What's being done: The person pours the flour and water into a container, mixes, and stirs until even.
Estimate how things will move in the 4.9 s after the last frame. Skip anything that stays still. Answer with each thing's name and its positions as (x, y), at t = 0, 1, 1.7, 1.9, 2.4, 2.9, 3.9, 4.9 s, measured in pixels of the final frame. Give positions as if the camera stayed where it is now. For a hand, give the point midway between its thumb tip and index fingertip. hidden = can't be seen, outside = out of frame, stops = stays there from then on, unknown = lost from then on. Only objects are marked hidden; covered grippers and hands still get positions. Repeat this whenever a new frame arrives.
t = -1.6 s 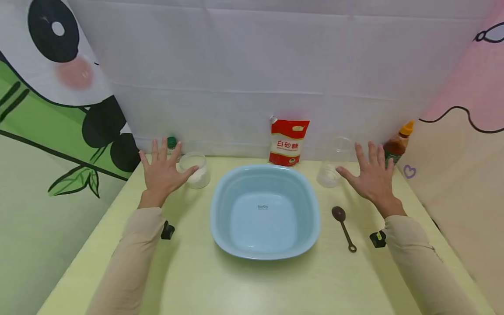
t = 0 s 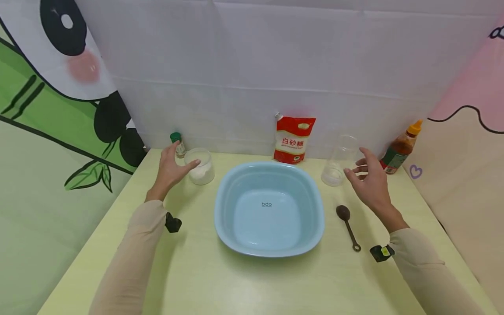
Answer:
short clear cup of flour: (200, 167) (200, 167) (201, 165) (201, 163) (198, 147) (214, 146) (251, 171) (251, 169)
left hand: (182, 150) (192, 158) (192, 158) (191, 155) (193, 145) (207, 147) (247, 174) (255, 175)
right hand: (343, 159) (308, 195) stops

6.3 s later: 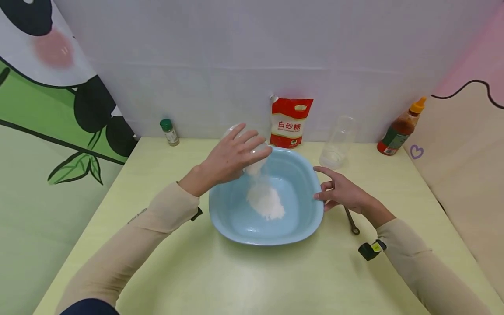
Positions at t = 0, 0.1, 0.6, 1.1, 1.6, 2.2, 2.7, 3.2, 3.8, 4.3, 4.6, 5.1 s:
short clear cup of flour: (251, 156) (252, 153) (238, 144) (214, 140) (200, 133) (193, 142) (194, 149) stops
left hand: (252, 160) (252, 157) (232, 143) (205, 131) (191, 125) (186, 134) (185, 142) (181, 134) (203, 164) (213, 179) stops
right hand: (305, 181) (305, 181) (305, 181) (305, 181) (305, 181) (306, 180) (306, 181) (306, 181) (312, 176) (341, 147) (344, 139) (337, 136)

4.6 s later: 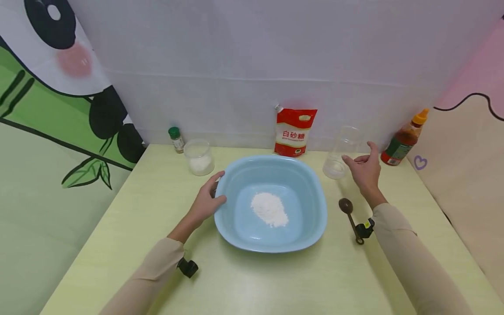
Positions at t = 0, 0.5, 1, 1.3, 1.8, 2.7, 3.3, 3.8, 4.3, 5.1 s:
tall clear plastic jar: (342, 153) (343, 153) (341, 153) (345, 152) (342, 151) (316, 177) (311, 180) stops
right hand: (347, 148) (340, 145) (338, 144) (342, 138) (330, 136) (300, 172) (293, 178) stops

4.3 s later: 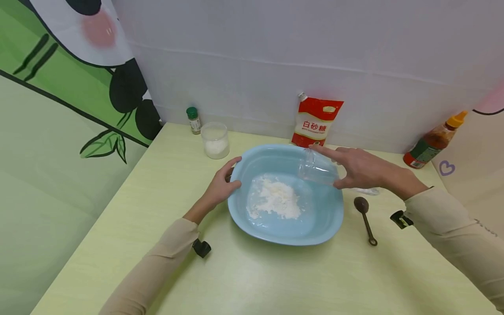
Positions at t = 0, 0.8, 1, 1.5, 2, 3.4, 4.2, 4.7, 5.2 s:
tall clear plastic jar: (337, 173) (335, 174) (335, 174) (338, 176) (337, 180) (335, 179) (336, 170) (361, 147) (373, 138)
right hand: (314, 169) (314, 170) (314, 170) (315, 172) (315, 178) (313, 176) (319, 162) (350, 131) (371, 121)

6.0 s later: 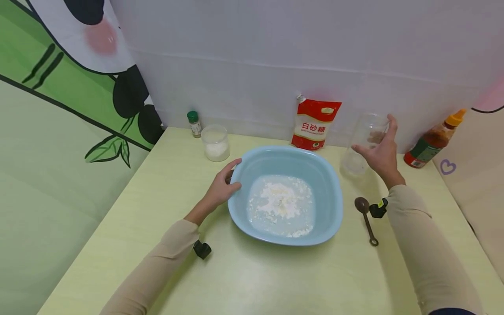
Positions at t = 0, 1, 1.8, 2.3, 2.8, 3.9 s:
right hand: (362, 129) (357, 134) (363, 136) (373, 151) (359, 208) (356, 223)

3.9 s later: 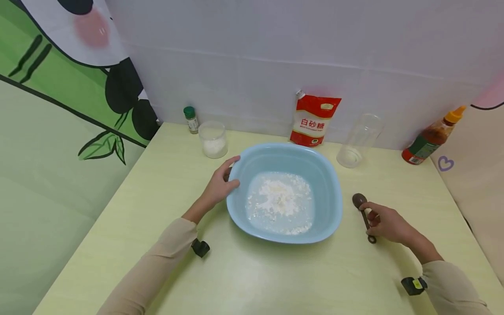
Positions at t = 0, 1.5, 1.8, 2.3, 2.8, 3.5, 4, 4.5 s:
dark brown spoon: (365, 217) (368, 187) (355, 176) (308, 185) (306, 187) (309, 179) (296, 178) (292, 189)
right hand: (355, 221) (360, 190) (346, 178) (301, 182) (300, 184) (307, 176) (295, 176) (294, 187)

